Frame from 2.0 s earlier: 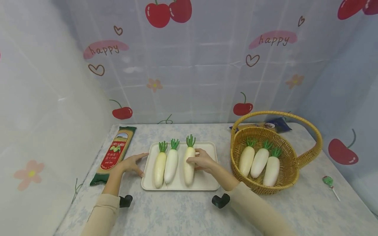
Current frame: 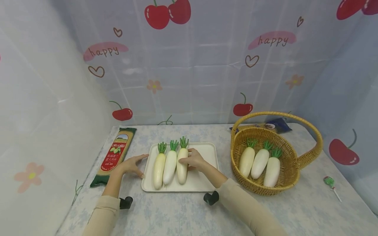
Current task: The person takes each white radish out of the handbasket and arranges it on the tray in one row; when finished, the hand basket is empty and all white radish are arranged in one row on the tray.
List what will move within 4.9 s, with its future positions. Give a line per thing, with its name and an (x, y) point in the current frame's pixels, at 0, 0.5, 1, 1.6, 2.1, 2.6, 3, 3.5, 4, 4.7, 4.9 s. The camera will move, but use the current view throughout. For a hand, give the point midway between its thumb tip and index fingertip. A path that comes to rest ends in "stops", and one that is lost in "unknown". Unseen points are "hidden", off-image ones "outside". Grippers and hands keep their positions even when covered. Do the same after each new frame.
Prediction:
right hand: (185, 156) (185, 156) (185, 158) (185, 162) (186, 160) (191, 158) (198, 159) (221, 155) (245, 152) (264, 149) (266, 150)

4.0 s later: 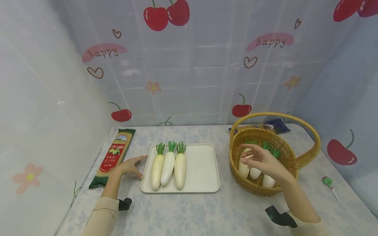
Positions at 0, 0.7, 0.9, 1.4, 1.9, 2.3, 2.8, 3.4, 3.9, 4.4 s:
white radish with green top: (270, 174) (270, 174) (270, 174) (270, 174) (270, 174) (270, 174) (271, 173) (269, 172) (270, 165) (269, 160)
right hand: (243, 153) (263, 149) (265, 150) (267, 153) (270, 155) (271, 157) (271, 159) (273, 159) (277, 153) (273, 149)

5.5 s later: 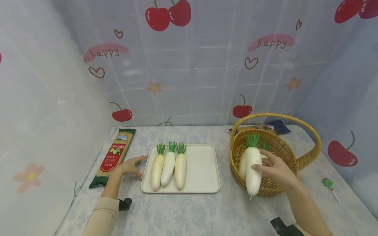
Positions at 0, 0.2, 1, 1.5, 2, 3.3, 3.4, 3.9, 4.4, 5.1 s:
white radish with green top: (253, 170) (249, 173) (233, 174) (224, 170) (214, 167) (196, 165) (196, 166) (192, 168) stops
right hand: (256, 157) (252, 158) (235, 159) (226, 156) (215, 154) (198, 155) (197, 156) (194, 157) (193, 158) (193, 161)

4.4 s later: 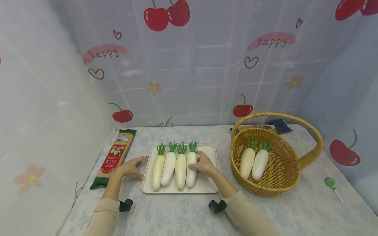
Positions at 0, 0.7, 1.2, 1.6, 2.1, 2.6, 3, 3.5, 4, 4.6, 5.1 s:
right hand: (194, 159) (194, 161) (197, 162) (200, 161) (210, 157) (230, 149) (245, 146) (257, 148) (260, 154) (263, 156) (266, 154)

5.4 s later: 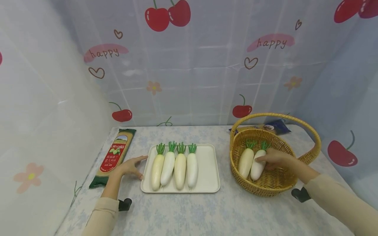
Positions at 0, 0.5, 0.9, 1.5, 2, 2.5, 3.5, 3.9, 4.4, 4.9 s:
white radish with green top: (258, 165) (258, 165) (260, 165) (270, 161) (262, 159) (256, 163) (238, 182) (230, 182) (217, 178) (205, 169)
right hand: (262, 158) (261, 157) (261, 157) (269, 153) (264, 152) (257, 157) (242, 173) (232, 172) (219, 167) (208, 160)

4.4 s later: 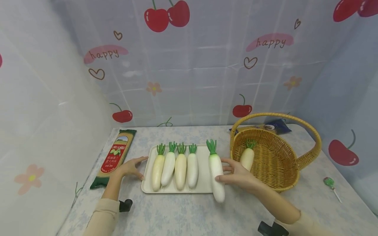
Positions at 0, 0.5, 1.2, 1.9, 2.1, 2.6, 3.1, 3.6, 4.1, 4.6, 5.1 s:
white radish with green top: (217, 178) (205, 169) (203, 166) (202, 168) stops
right hand: (219, 167) (208, 160) (206, 158) (205, 160) (204, 160) (202, 161) (202, 161) (205, 159) (224, 151) (246, 148) (253, 151)

